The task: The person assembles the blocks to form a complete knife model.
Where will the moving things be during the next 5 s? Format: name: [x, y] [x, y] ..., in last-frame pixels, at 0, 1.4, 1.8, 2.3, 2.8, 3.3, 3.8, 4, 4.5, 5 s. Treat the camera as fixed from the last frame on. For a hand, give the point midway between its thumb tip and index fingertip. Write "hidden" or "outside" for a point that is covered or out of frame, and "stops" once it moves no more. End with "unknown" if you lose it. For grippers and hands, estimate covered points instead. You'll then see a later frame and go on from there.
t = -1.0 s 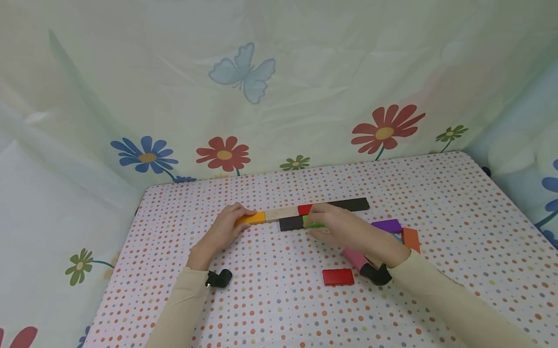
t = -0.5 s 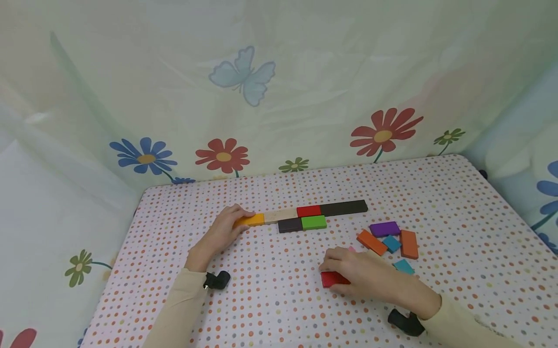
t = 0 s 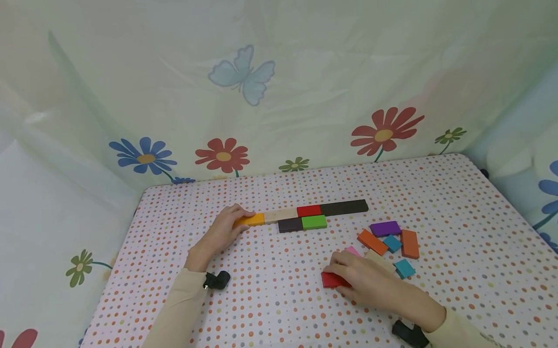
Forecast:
red rectangular block: [336, 279] [316, 230] stops
right hand: [342, 283] [324, 232] [324, 233] [325, 235] [325, 236] [326, 236] [325, 236] [324, 236] [347, 249] [353, 262]

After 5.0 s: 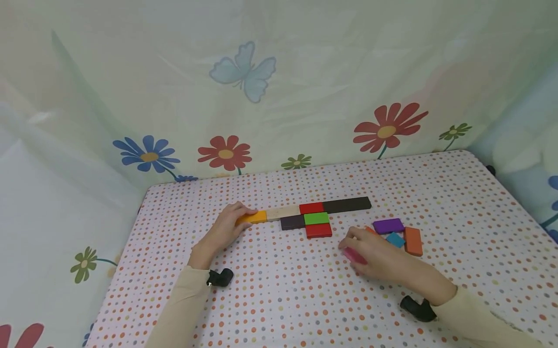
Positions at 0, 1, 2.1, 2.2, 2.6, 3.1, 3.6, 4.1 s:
pink rectangular block: [355, 256] [319, 246] [293, 232] [293, 232] [292, 233] stops
right hand: [355, 260] [326, 249] [301, 234] [301, 235] [300, 235] [300, 235] [308, 229] [350, 229]

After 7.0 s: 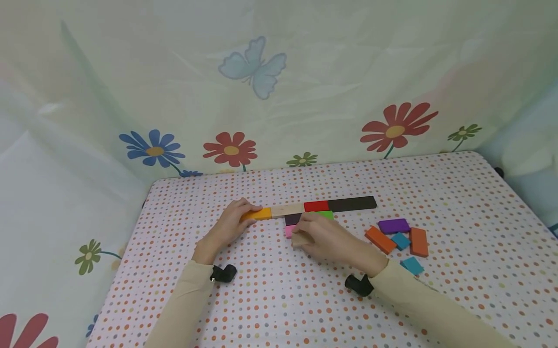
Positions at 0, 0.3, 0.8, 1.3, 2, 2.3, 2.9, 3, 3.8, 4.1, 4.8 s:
bright orange rectangular block: [380, 240] [380, 240] [380, 240] [380, 240] [380, 240] [380, 240] [380, 238] [380, 237] [373, 240] [368, 244] [326, 241]
left hand: [271, 215] [271, 216] [271, 215] [271, 215] [272, 216] [280, 210] [313, 232] [314, 234] unknown
right hand: [311, 242] [306, 246] [306, 245] [307, 245] [323, 233] [351, 222] [376, 237] [377, 239] [376, 242] [372, 248] [332, 244]

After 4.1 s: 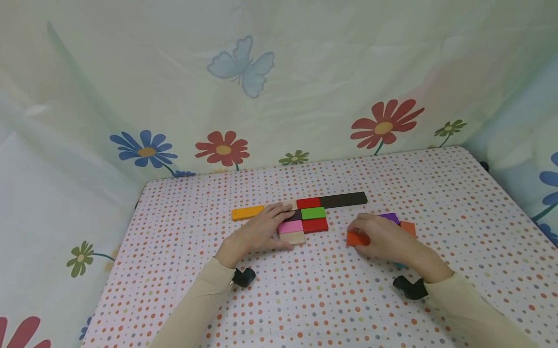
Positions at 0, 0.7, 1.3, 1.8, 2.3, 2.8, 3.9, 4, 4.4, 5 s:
bright orange rectangular block: [358, 239] [317, 237] stops
purple rectangular block: [389, 217] [389, 217] [389, 217] [389, 217] [389, 217] [389, 217] [384, 220] [384, 220] [384, 220] [360, 209]
right hand: [363, 242] [324, 240] [323, 239] [324, 239] [323, 238] [322, 233] [389, 221] [391, 223] [388, 224] [365, 213]

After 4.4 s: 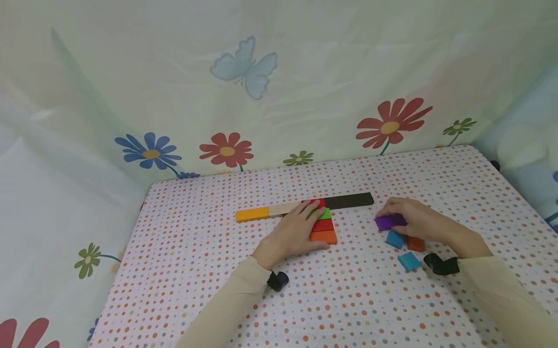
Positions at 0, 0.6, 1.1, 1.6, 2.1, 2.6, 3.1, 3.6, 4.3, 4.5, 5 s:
purple rectangular block: [391, 221] [366, 210] [342, 211] [342, 211] [340, 214] [338, 214] stops
dull orange rectangular block: [416, 243] [416, 243] [416, 243] [416, 243] [416, 243] [416, 243] [416, 243] [416, 243] [418, 235] [420, 233] [409, 221]
right hand: [395, 225] [371, 214] [349, 214] [348, 215] [349, 214] [349, 214] [352, 209] [404, 226] [420, 233] [427, 226] [419, 223]

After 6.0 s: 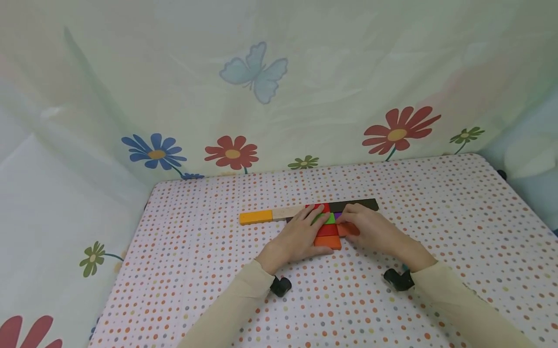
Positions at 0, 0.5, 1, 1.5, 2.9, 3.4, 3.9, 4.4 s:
small blue square block: hidden hidden hidden hidden [382, 227] [366, 213] stops
right hand: [355, 232] [354, 233] [355, 233] [357, 232] [390, 230] [375, 216] stops

